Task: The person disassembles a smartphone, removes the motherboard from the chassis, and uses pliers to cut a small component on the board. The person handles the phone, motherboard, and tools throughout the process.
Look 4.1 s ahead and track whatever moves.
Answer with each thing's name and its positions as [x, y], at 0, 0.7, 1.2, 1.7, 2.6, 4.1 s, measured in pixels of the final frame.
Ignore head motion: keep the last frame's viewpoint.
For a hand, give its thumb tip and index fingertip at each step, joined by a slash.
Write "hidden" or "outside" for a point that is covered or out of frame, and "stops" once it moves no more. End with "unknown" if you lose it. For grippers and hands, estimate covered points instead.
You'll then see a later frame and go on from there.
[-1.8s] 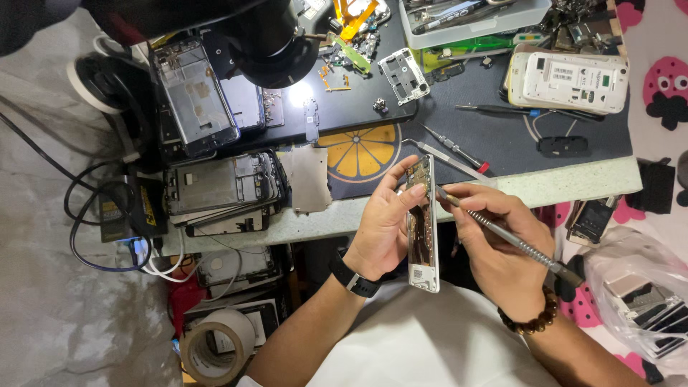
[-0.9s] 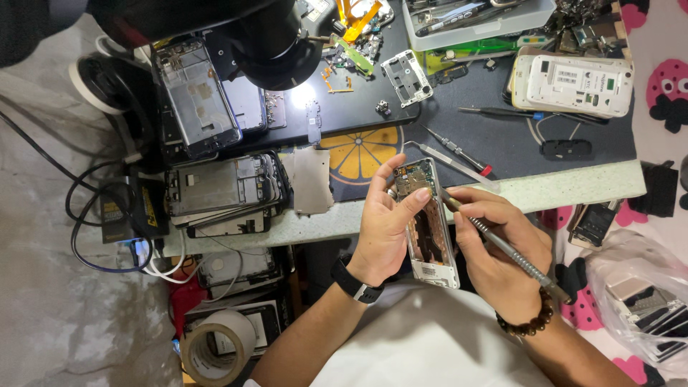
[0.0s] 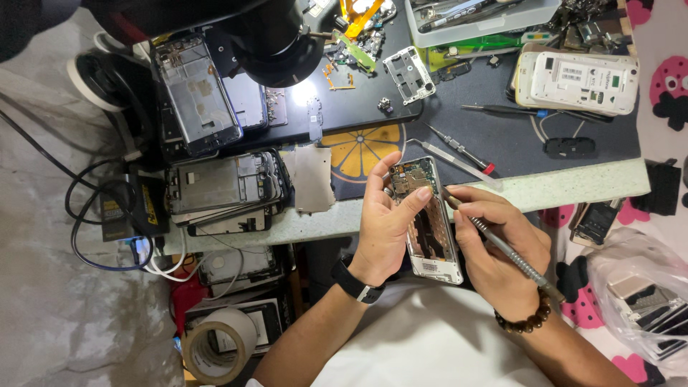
opened white smartphone chassis: [427, 221] [423, 218] [406, 197] [414, 196] [417, 194] [418, 191]
phone motherboard: [412, 178] [410, 177] [399, 164] [412, 162] [413, 160] [416, 157]
metal precision knife: [501, 245] [503, 243] [504, 200] [448, 237] [435, 238] [434, 250]
left hand: [424, 191]/[401, 154] [425, 191]/[397, 155] [397, 189]/[369, 144] [397, 188]/[384, 137] [395, 191]/[387, 140] [393, 181]/[390, 155]
right hand: [458, 214]/[466, 204] [459, 210]/[470, 204] [468, 188]/[472, 182] [421, 218]/[428, 205] [411, 214]/[411, 203] [414, 220]/[405, 202]

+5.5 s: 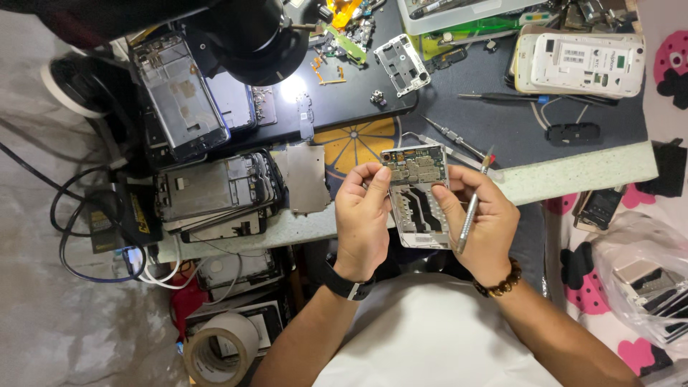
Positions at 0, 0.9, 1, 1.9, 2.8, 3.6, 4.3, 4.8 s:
opened white smartphone chassis: [418, 197] [420, 193] [421, 193] [418, 194] [401, 188] [401, 191] [395, 193] [395, 194]
phone motherboard: [414, 166] [415, 164] [415, 163] [411, 166] [390, 157] [391, 161] [383, 165] [383, 166]
metal precision knife: [473, 204] [473, 201] [473, 202] [472, 202] [494, 207] [488, 202] [483, 206] [474, 215]
left hand: [380, 173]/[382, 170] [385, 173]/[387, 172] [385, 169]/[388, 170] [378, 175]/[381, 174] [369, 168]/[361, 166] [374, 176]/[360, 170] [401, 186]/[360, 141] [400, 187]/[357, 139]
right hand: [439, 188]/[447, 169] [443, 181]/[450, 160] [443, 183]/[450, 162] [440, 184]/[445, 163] [450, 188]/[451, 171] [439, 183]/[440, 172] [432, 185]/[434, 174] [427, 187]/[431, 177]

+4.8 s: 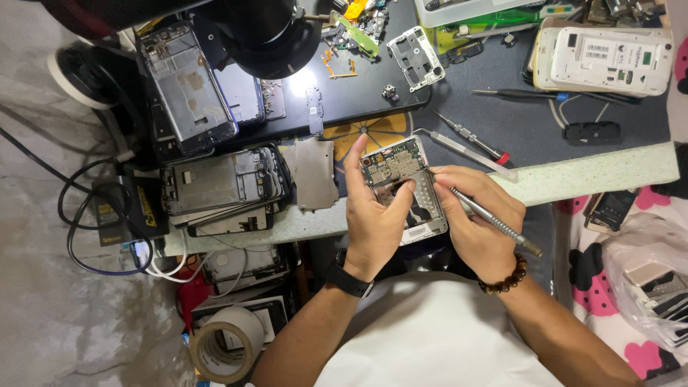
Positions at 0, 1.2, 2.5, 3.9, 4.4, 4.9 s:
metal precision knife: [485, 214] [478, 221] [486, 216] [469, 224] [457, 220] [516, 205]
right hand: [438, 185]/[442, 175] [434, 185]/[441, 175] [438, 186]/[444, 175] [431, 184]/[439, 175] [429, 183]/[435, 174] [457, 186]/[458, 171]

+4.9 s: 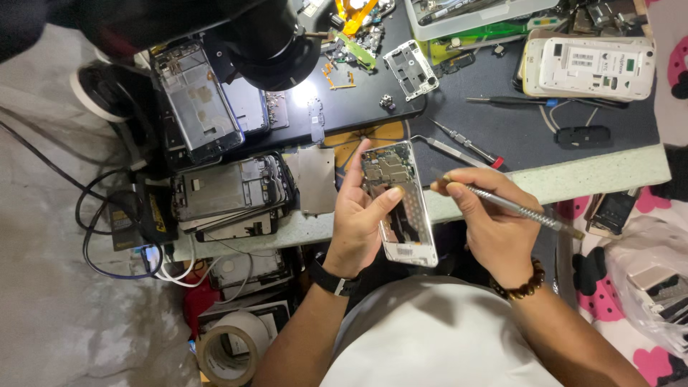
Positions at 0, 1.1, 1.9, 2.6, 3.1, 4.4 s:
opened white smartphone chassis: [399, 204] [399, 205] [399, 200] [390, 195] [390, 195] [393, 190]
phone motherboard: [387, 167] [389, 169] [410, 173] [424, 179] stops
metal precision knife: [510, 206] [501, 205] [471, 157] [431, 148] [412, 137] [413, 126]
left hand: [397, 192]/[371, 140] [398, 195]/[362, 144] [406, 194]/[390, 152] [408, 192]/[410, 153] [404, 193]/[404, 164] [406, 192]/[420, 153]
right hand: [453, 188]/[454, 174] [448, 188]/[443, 177] [444, 173]/[443, 160] [424, 166]/[427, 149] [420, 153]/[421, 151] [424, 140]/[424, 136]

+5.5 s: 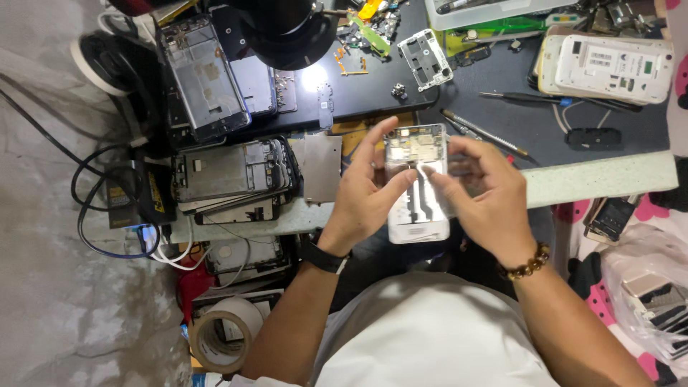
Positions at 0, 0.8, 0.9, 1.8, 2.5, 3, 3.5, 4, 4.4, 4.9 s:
opened white smartphone chassis: [417, 184] [436, 179] [438, 176] [444, 175] [444, 178] [440, 176] [437, 172] [439, 171] [435, 167] [427, 162]
phone motherboard: [414, 146] [420, 149] [423, 147] [429, 150] [425, 151] [418, 154] [417, 150] [418, 150] [409, 149] [401, 145]
left hand: [414, 175]/[394, 119] [397, 172]/[399, 140] [398, 172]/[399, 140] [404, 174]/[399, 146] [413, 177]/[403, 144] [409, 178]/[396, 145] [411, 179]/[394, 146] [410, 177]/[394, 145] [407, 173]/[387, 148] [405, 169]/[381, 136]
right hand: [436, 179]/[449, 147] [413, 193]/[449, 133] [414, 191]/[454, 132] [414, 191]/[464, 134] [420, 191]/[458, 136] [414, 195]/[448, 136] [414, 192]/[452, 131] [413, 188]/[453, 133] [417, 194]/[454, 130] [416, 194]/[449, 143]

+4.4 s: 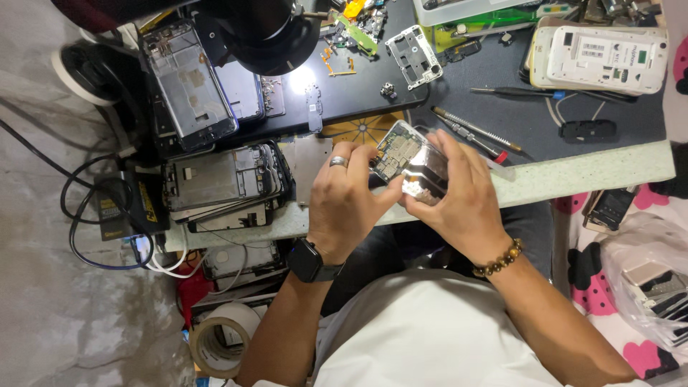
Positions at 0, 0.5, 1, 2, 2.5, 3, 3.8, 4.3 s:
left hand: [395, 176]/[374, 152] [392, 172]/[367, 140] [395, 174]/[366, 151] stops
right hand: [407, 196]/[440, 132] [406, 197]/[436, 145] [407, 198]/[432, 151] [407, 198]/[432, 152] [412, 193]/[429, 156] [416, 194]/[430, 159] [414, 196]/[425, 172] [414, 197]/[422, 171]

